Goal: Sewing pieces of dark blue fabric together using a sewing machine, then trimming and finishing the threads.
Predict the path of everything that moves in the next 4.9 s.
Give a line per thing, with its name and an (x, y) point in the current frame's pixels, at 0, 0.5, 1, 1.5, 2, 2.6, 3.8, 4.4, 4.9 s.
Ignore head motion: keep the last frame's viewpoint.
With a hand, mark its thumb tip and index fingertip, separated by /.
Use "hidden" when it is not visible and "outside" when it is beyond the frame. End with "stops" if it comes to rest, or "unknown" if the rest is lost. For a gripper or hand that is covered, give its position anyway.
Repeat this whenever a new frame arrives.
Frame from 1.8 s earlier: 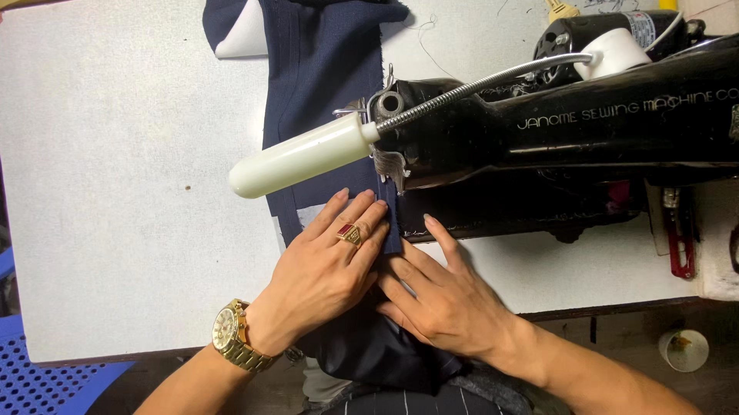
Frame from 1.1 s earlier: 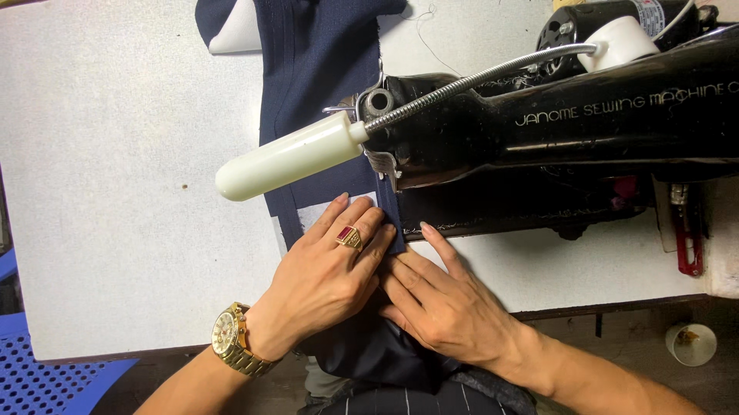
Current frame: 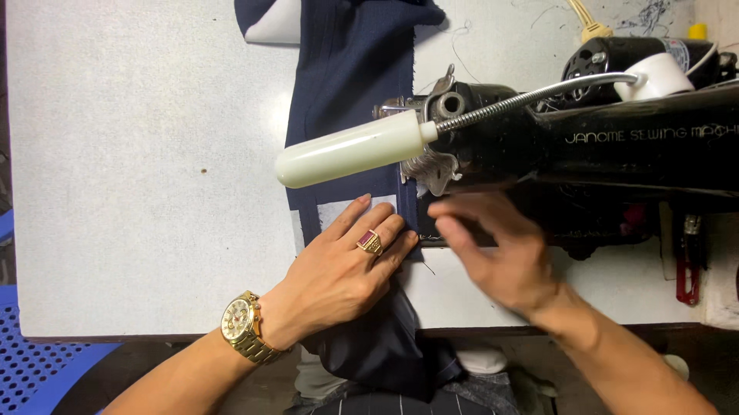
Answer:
dark blue fabric piece with satin lining: (356, 184) (357, 197) (355, 197) (354, 199) (351, 202) (348, 145) (347, 148) (348, 116) (346, 133)
left hand: (395, 263)/(414, 235) (392, 260)/(410, 233) (387, 260)/(407, 233) (386, 259)/(405, 234) (382, 264)/(401, 234) (382, 251)/(403, 219) (362, 200)/(397, 185) (372, 216)/(405, 189) (385, 219)/(408, 206)
right hand: (443, 222)/(437, 209) (431, 194)/(416, 165) (431, 190)/(413, 151) (434, 160)/(419, 124) (458, 96)/(439, 109) (465, 86)/(421, 93) (433, 185)/(432, 142) unknown

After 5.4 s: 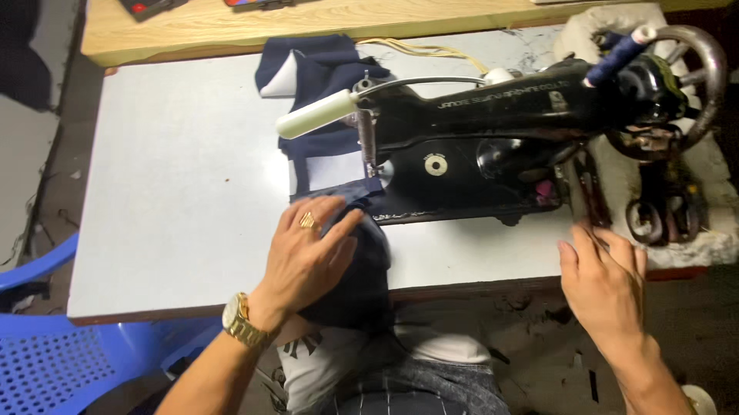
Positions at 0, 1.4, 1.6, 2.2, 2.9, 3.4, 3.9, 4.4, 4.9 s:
dark blue fabric piece with satin lining: (329, 184) (309, 189) (313, 180) (313, 180) (313, 180) (313, 180) (318, 134) (318, 151) (319, 151)
beige cardboard strip: (576, 196) (570, 199) (570, 191) (522, 222) (440, 275) (390, 235) (358, 206) (355, 210) (353, 211)
left hand: (347, 232)/(354, 214) (254, 192)/(251, 178) (419, 239)/(427, 229) (516, 246)/(542, 235) (457, 279)/(470, 268) (380, 227)/(383, 216) (348, 209)/(360, 183) (345, 212)/(371, 173) (349, 193)/(371, 179)
right hand: (564, 249)/(572, 240) (562, 214)/(567, 197) (568, 210)/(569, 191) (603, 238)/(595, 228) (585, 211)/(580, 218) (433, 253)/(434, 245) (375, 200)/(374, 196) (376, 203)/(373, 197) (377, 192)/(380, 195)

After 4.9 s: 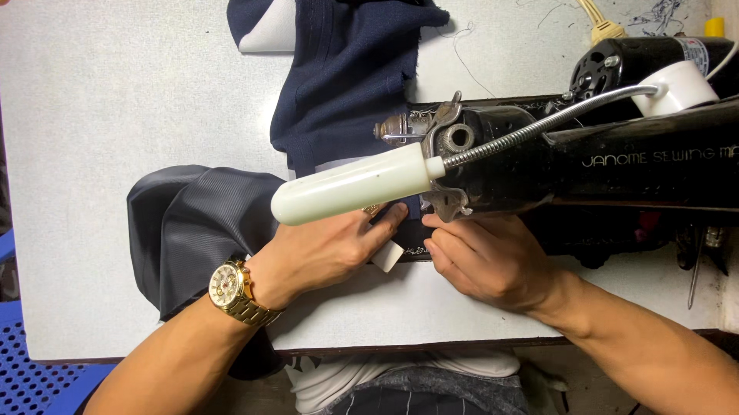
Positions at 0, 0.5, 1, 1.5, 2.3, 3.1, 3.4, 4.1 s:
beige cardboard strip: (386, 252) (385, 249) (383, 255) (396, 250) (406, 235) (404, 232) (405, 234) (393, 219)
left hand: (379, 223)/(412, 201) (372, 237)/(408, 205) (399, 238)/(399, 196) (384, 229)/(404, 204) (391, 227)/(413, 204) (387, 216)/(411, 194) (387, 220)/(409, 200) (384, 226)/(397, 193)
right hand: (425, 236)/(428, 239) (418, 245)/(422, 239) (435, 235)/(436, 225) (445, 113)/(428, 104) (427, 71)/(431, 59) (423, 73)/(425, 74) (422, 70)/(430, 64) (440, 239)/(455, 242)

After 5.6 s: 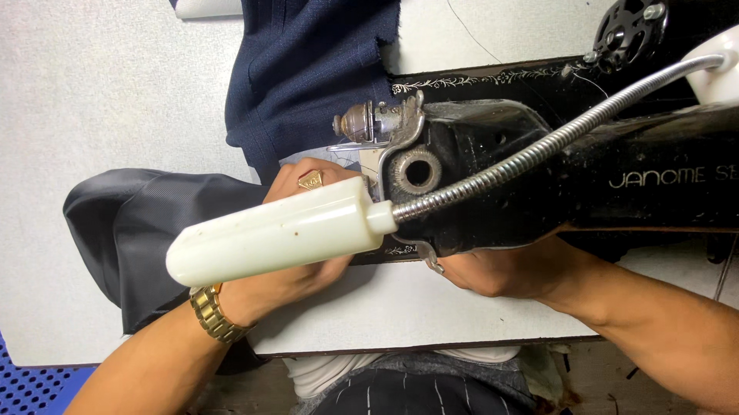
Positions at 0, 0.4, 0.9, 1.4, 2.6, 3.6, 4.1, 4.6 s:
beige cardboard strip: (372, 173) (384, 217) (388, 223) (387, 229) (392, 215) (380, 215) (388, 218) (389, 199)
left hand: (368, 227)/(360, 192) (363, 216)/(370, 207) (367, 232)/(386, 204) (366, 229)/(383, 208) (346, 202)/(382, 199) (360, 229)/(383, 200) (361, 242)/(382, 213) (362, 243)/(381, 221)
right hand: (430, 235)/(434, 226) (423, 240)/(422, 227) (414, 248)/(434, 237) (406, 243)/(440, 246) (402, 267)/(452, 245) (387, 298)/(451, 257) (408, 274)/(443, 236) (401, 283)/(433, 220)

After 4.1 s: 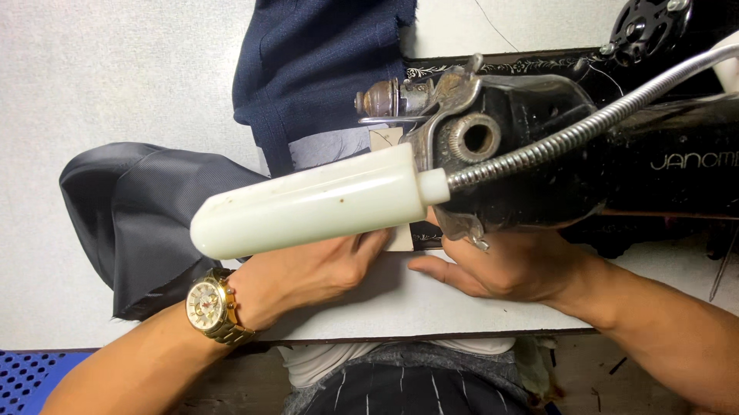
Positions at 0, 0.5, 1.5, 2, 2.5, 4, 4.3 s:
beige cardboard strip: (395, 207) (397, 189) (397, 227) (397, 220) (396, 215) (389, 180) (390, 179)
left hand: (367, 231)/(389, 203) (368, 232)/(387, 211) (397, 255)/(368, 222) (395, 252)/(389, 199) (392, 250)/(393, 198) (385, 221)/(391, 175) (386, 219)/(387, 174)
right hand: (413, 265)/(450, 227) (405, 274)/(440, 211) (407, 278)/(484, 246) (403, 271)/(464, 242) (397, 292)/(462, 245) (407, 277)/(476, 244) (405, 257)/(464, 228)

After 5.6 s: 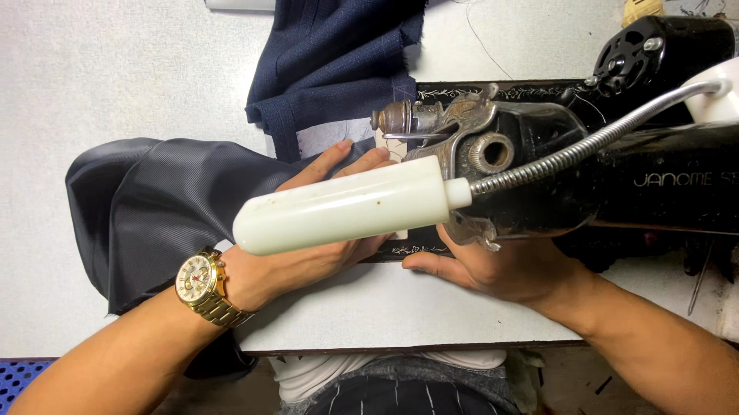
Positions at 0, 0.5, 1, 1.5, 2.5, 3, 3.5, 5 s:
dark blue fabric piece with satin lining: (306, 144) (305, 134) (302, 125) (300, 125) (300, 125) (295, 118) (280, 116) (272, 252)
beige cardboard strip: (396, 159) (397, 152) (395, 152) (395, 201) (394, 193) (393, 179) (393, 169) (538, 189)
left hand: (353, 172)/(382, 149) (393, 216)/(405, 175) (383, 206)/(393, 157) (388, 204)/(392, 166) (384, 207)/(389, 160) (380, 208)/(395, 168) (387, 229)/(392, 169) (333, 305)/(325, 277)
right hand: (407, 258)/(446, 213) (556, 264)/(547, 250) outside/(674, 231) outside/(731, 253) outside/(684, 261) unknown

